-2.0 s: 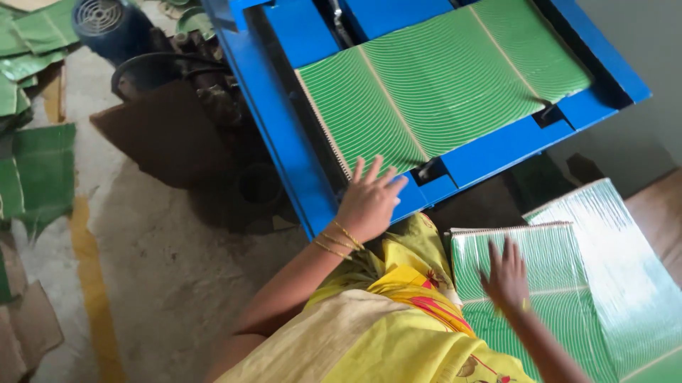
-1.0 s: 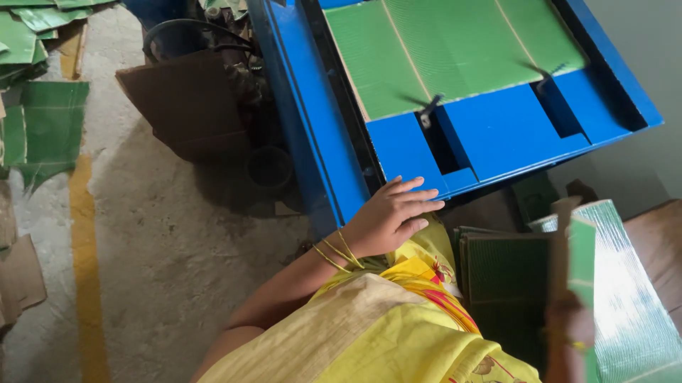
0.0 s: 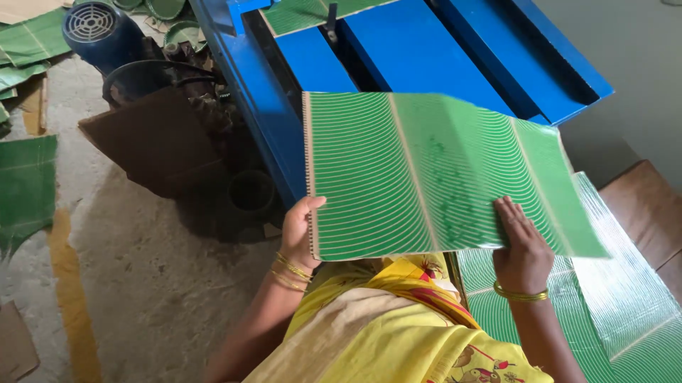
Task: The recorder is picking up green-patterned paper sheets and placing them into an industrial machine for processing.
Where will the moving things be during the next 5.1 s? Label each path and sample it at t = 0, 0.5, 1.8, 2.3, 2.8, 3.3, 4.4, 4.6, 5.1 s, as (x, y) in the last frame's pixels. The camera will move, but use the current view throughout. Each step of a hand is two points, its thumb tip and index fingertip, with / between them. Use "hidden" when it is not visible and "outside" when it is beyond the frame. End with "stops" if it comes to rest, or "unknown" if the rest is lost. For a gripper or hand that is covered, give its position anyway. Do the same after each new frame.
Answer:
green leaf-patterned paper sheet: (445, 179) (461, 184) hidden (468, 34) (499, 37) (349, 15) stops
green leaf-patterned paper sheet: (511, 319) (511, 319) (511, 319) (511, 319) (511, 319) (511, 319) (585, 227) (534, 175) (473, 192)
left hand: (320, 198)/(339, 192) (343, 193)/(352, 189) (376, 211)/(344, 160) (338, 116)/(320, 92) (364, 157)/(352, 135) (408, 241)/(415, 214) (407, 246)/(419, 220) (376, 196)/(384, 171) (328, 182)/(346, 177)
right hand: (508, 244)/(497, 201) (535, 248)/(516, 205) (555, 198)/(551, 167) (465, 88)/(454, 58) (466, 133)/(463, 108) (465, 299)/(508, 276) (588, 248)/(593, 253) (572, 227)/(572, 213) (490, 262)/(480, 226)

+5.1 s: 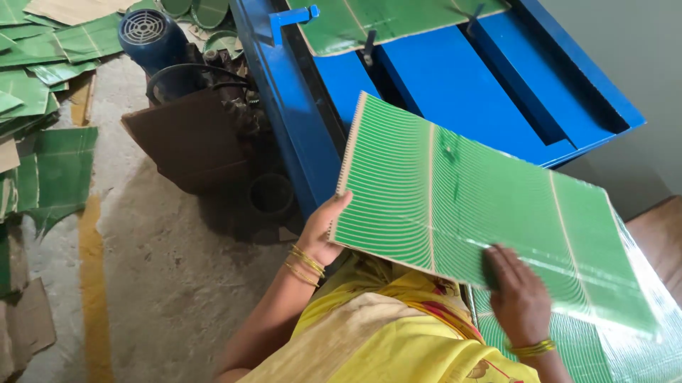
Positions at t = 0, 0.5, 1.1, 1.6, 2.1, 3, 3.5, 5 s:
green leaf-patterned paper sheet: (490, 213) (497, 182) (514, 179) (540, 172) (569, 120) (478, 82) (486, 97) (414, 39)
green leaf-patterned paper sheet: (554, 346) (554, 346) (554, 346) (554, 346) (554, 346) (554, 346) (554, 346) (565, 301)
left hand: (346, 193)/(363, 190) (363, 200)/(374, 193) (350, 195)/(359, 193) (377, 211)/(368, 171) (380, 203)/(363, 157) (379, 159)/(382, 141) (397, 185)/(392, 186) (395, 226)/(408, 219)
right hand: (501, 285)/(493, 249) (565, 251)/(566, 233) (557, 239)/(549, 226) (562, 238)/(552, 223) (594, 192)/(582, 167) (485, 142)/(474, 118) (511, 173)/(496, 144) (552, 309)/(553, 307)

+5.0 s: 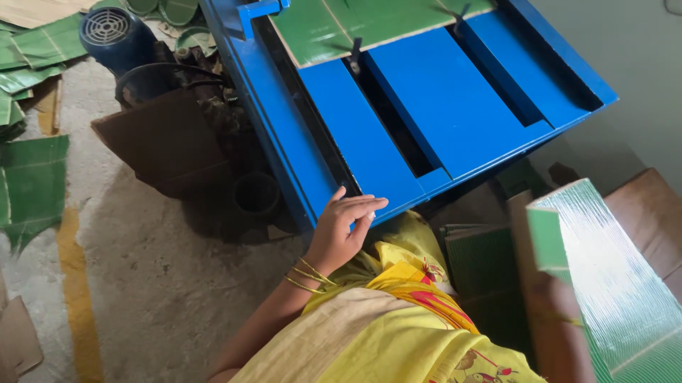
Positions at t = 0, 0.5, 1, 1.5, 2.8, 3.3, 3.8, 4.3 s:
green leaf-patterned paper sheet: (543, 277) (543, 191) (471, 181) (501, 162) (431, 48) (460, 69) stops
left hand: (372, 213)/(385, 205) (354, 187)/(377, 174) (325, 189)/(341, 182) (328, 179)/(351, 182) (337, 139)/(335, 106) (351, 157)/(358, 149) (383, 185)/(382, 158) (393, 210)/(397, 188)
right hand: (535, 286)/(536, 284) (566, 243)/(547, 225) (487, 260)/(479, 220) (538, 249)/(529, 215) (464, 101)/(451, 74) (464, 146)/(448, 124) (473, 257)/(498, 216) (446, 306)/(485, 277)

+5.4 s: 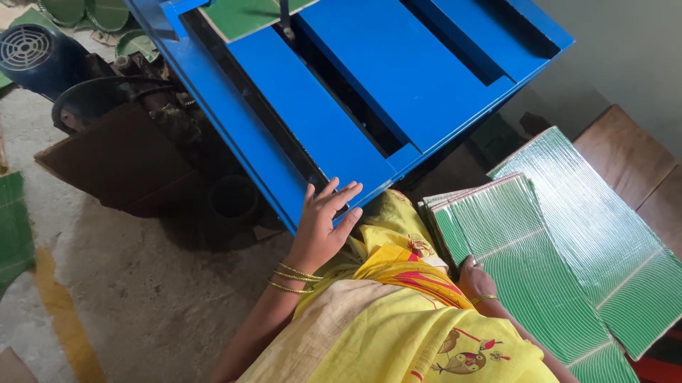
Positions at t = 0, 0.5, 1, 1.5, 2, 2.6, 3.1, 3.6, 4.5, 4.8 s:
green leaf-patterned paper sheet: (522, 277) (543, 236) (475, 183) (455, 158) (468, 143) (396, 8) (403, 25) (305, 16) stops
green leaf-patterned paper sheet: hidden (521, 297) (521, 297) (521, 297) (521, 297) (521, 297) (521, 297) (521, 297) (546, 228) (538, 158)
left hand: (361, 211)/(361, 189) (361, 212)/(363, 189) (318, 179)/(345, 174) (301, 190)/(317, 178) (307, 192)/(323, 169) (289, 124)/(260, 90) (327, 145)/(328, 133) (355, 193)/(364, 181) (366, 241)/(379, 220) (346, 204)/(348, 171)
right hand: (465, 271)/(474, 253) (532, 240)/(543, 242) (450, 240)/(421, 216) (513, 224)/(497, 184) (536, 206)/(524, 170) (463, 49)/(444, 20) (439, 97)/(417, 71) (456, 202)/(456, 169) (542, 224)/(544, 226) (544, 185)/(540, 166)

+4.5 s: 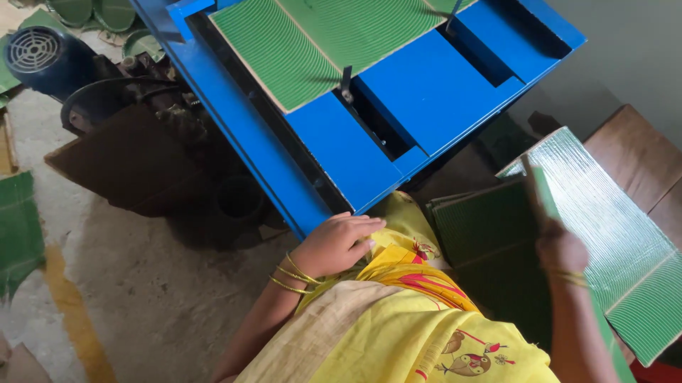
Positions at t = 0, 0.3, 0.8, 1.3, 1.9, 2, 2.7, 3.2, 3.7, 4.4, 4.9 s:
green leaf-patterned paper sheet: (554, 234) (553, 170) (429, 187) (447, 178) (457, 174) (457, 173) (477, 135) (379, 6) (384, 41) (361, 59) (361, 59)
left hand: (371, 245)/(384, 224) (352, 209)/(354, 176) (306, 202)/(319, 185) (309, 184)/(331, 181) (307, 187)/(333, 181) (309, 191)/(332, 181) (312, 243)/(328, 177) (298, 120)/(270, 87) (332, 170)/(332, 161) (360, 225)/(362, 199) (370, 230)/(372, 202)
right hand: (548, 227)/(549, 229) (551, 189)/(547, 170) (450, 249)/(433, 215) (527, 220)/(515, 182) (528, 227)/(504, 190) (531, 227)/(507, 191) (565, 188)/(557, 158) (436, 54)/(417, 34) (434, 118)/(412, 94) (449, 295)/(487, 261) (447, 295)/(485, 270)

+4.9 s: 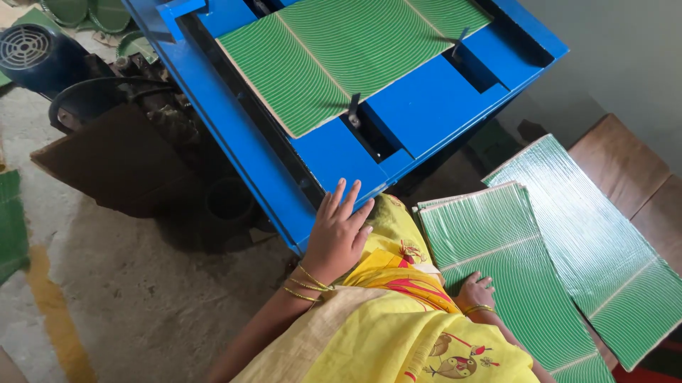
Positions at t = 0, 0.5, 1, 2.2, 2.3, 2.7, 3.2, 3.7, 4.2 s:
green leaf-patterned paper sheet: (509, 282) (511, 281) (497, 272) (460, 162) (435, 161) (430, 158) (451, 74) (382, 42) (399, 63)
left hand: (368, 227)/(371, 200) (366, 227)/(370, 201) (366, 228)/(369, 202) (309, 196)/(325, 186) (316, 191)/(331, 184) (304, 195)/(329, 189) (298, 174)/(270, 133) (323, 126)/(309, 104) (344, 167)/(327, 123)
right hand: (444, 295)/(482, 270) (461, 282)/(471, 280) (457, 288)/(468, 288) (501, 219)/(489, 188) (506, 200)/(506, 178) (511, 208)/(503, 183) (515, 132)/(502, 102) (425, 88)/(403, 69) (445, 137)/(424, 112)

